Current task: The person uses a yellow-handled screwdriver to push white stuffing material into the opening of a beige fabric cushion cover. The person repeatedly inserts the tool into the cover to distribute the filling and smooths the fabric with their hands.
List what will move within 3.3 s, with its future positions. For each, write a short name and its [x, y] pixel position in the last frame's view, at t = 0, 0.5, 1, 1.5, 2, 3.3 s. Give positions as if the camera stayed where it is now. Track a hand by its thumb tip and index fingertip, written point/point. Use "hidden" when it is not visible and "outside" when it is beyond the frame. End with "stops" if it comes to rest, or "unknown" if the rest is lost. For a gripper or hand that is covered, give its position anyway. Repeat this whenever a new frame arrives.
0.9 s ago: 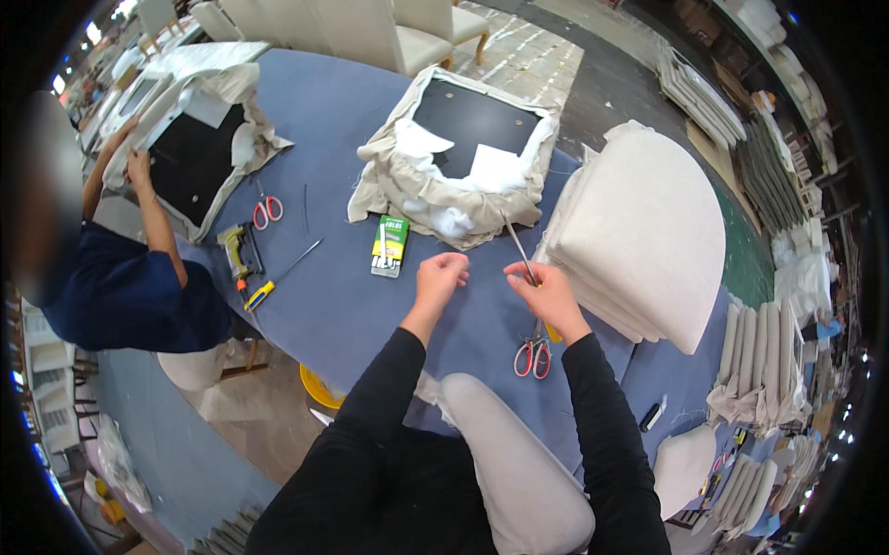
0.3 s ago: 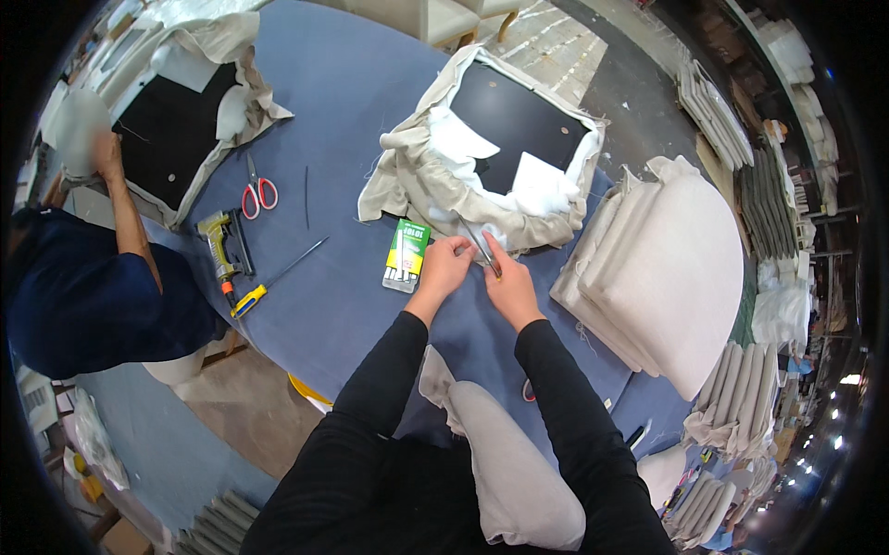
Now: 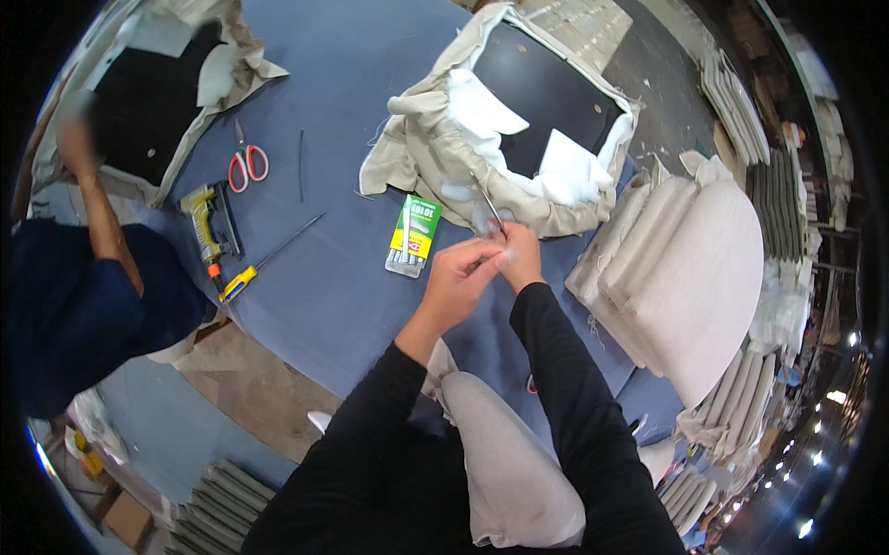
yellow-handled screwdriver: [500, 223] [600, 321] [681, 498] [657, 506] [651, 514] [624, 508]
beige fabric-covered seat cushion: [506, 461] [506, 461] [493, 465] [527, 432] [535, 439] [548, 389]
tuft of white stuffing: [508, 257] [586, 300] hidden hidden hidden [611, 511]
left hand: [499, 258]/[505, 257] [567, 322]/[583, 267] outside/[563, 549] outside/[594, 542] outside [651, 508]/[668, 494]
right hand: [492, 233]/[490, 222] [577, 313]/[558, 314] [674, 498]/[652, 504] [652, 504]/[657, 495] [649, 506]/[636, 505] [608, 515]/[618, 503]

